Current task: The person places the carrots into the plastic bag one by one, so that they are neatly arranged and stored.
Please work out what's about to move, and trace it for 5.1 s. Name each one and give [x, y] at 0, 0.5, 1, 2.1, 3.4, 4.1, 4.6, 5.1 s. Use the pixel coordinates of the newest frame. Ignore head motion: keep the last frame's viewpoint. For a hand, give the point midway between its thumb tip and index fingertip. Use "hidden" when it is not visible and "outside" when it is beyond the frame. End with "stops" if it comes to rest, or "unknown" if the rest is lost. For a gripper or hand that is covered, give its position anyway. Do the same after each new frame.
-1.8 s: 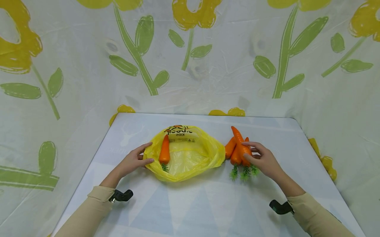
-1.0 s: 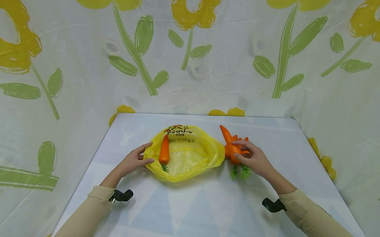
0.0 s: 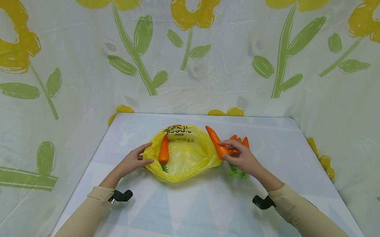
orange toy carrot: [217, 144] [212, 144] [205, 145] [194, 145] [184, 145] [179, 147] [176, 149] [173, 152]
right hand: [220, 150] [214, 151] [206, 151] [193, 150] [181, 148] [176, 150] [172, 152] [169, 155]

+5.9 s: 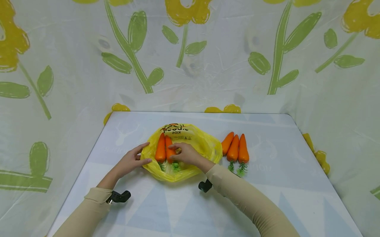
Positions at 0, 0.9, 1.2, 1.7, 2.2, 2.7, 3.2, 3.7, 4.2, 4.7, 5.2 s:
right hand: [167, 153] [169, 152] [170, 152] [175, 152] [179, 151] [183, 150] [188, 147] [195, 144] [204, 141] [212, 141] [221, 142]

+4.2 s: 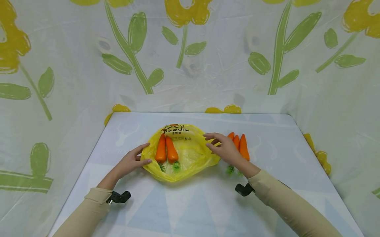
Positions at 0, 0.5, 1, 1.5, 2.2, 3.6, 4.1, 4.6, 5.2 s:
right hand: [204, 141] [212, 141] [221, 142] [228, 144] [236, 147] [242, 153] [246, 153] [246, 152] [244, 149]

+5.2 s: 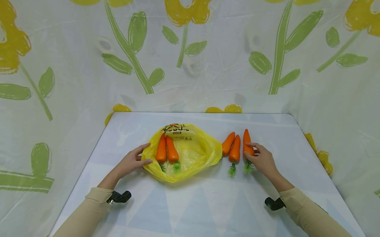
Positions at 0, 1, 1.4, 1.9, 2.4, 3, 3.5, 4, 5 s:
orange toy carrot: [248, 145] [243, 143] [242, 141] [236, 141] [230, 140] [219, 139] [208, 141] [199, 142] [188, 144]
right hand: [245, 149] [242, 147] [241, 147] [236, 147] [230, 145] [220, 146] [209, 148] [200, 149] [185, 150]

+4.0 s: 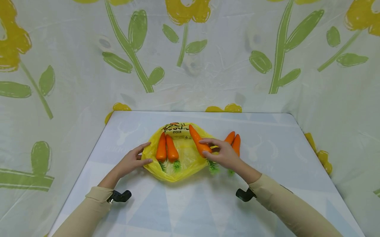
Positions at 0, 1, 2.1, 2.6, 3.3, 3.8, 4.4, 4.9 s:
orange toy carrot: [200, 142] [188, 143] [181, 144] [178, 146] stops
right hand: [200, 148] [185, 149] [178, 149] [176, 153] [173, 152] [173, 151] [177, 151] [181, 150]

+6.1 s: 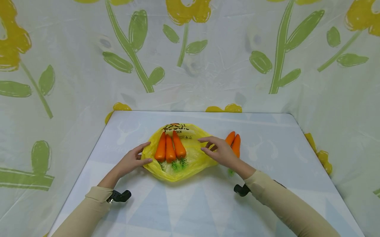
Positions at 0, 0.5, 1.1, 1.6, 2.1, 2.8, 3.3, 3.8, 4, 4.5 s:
orange toy carrot: [236, 146] [236, 146] [236, 146] [236, 146] [235, 148] [242, 145] [244, 144] [243, 142] [242, 141] [239, 139]
right hand: [198, 146] [208, 144] [221, 143] [229, 146] [231, 150] [240, 150] [243, 149] [242, 148] [242, 147] [238, 145]

